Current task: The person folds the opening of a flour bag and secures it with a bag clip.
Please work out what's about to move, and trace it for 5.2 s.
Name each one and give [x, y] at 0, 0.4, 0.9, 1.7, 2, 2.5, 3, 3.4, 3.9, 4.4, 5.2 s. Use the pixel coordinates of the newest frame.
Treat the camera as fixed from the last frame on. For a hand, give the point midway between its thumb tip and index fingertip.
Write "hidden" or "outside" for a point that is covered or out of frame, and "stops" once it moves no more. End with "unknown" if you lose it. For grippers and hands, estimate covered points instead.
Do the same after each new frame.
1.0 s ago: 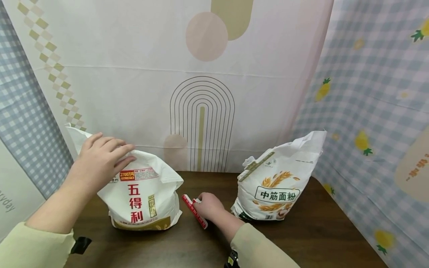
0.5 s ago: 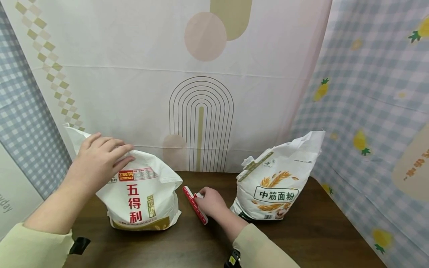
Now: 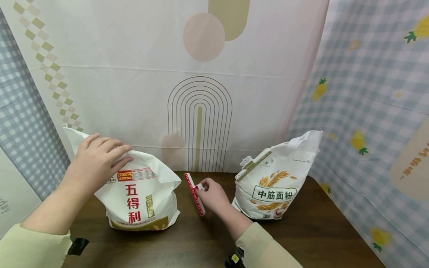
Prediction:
red and white bag clip: [195, 194] [194, 188] [192, 184] [188, 174] [187, 168] [190, 156] [183, 157] [174, 160] [167, 163] [162, 166] [154, 165]
right hand: [200, 188] [200, 184] [198, 182] [195, 174] [195, 167] [197, 157] [192, 158] [185, 161] [176, 162] [170, 166] [166, 168]

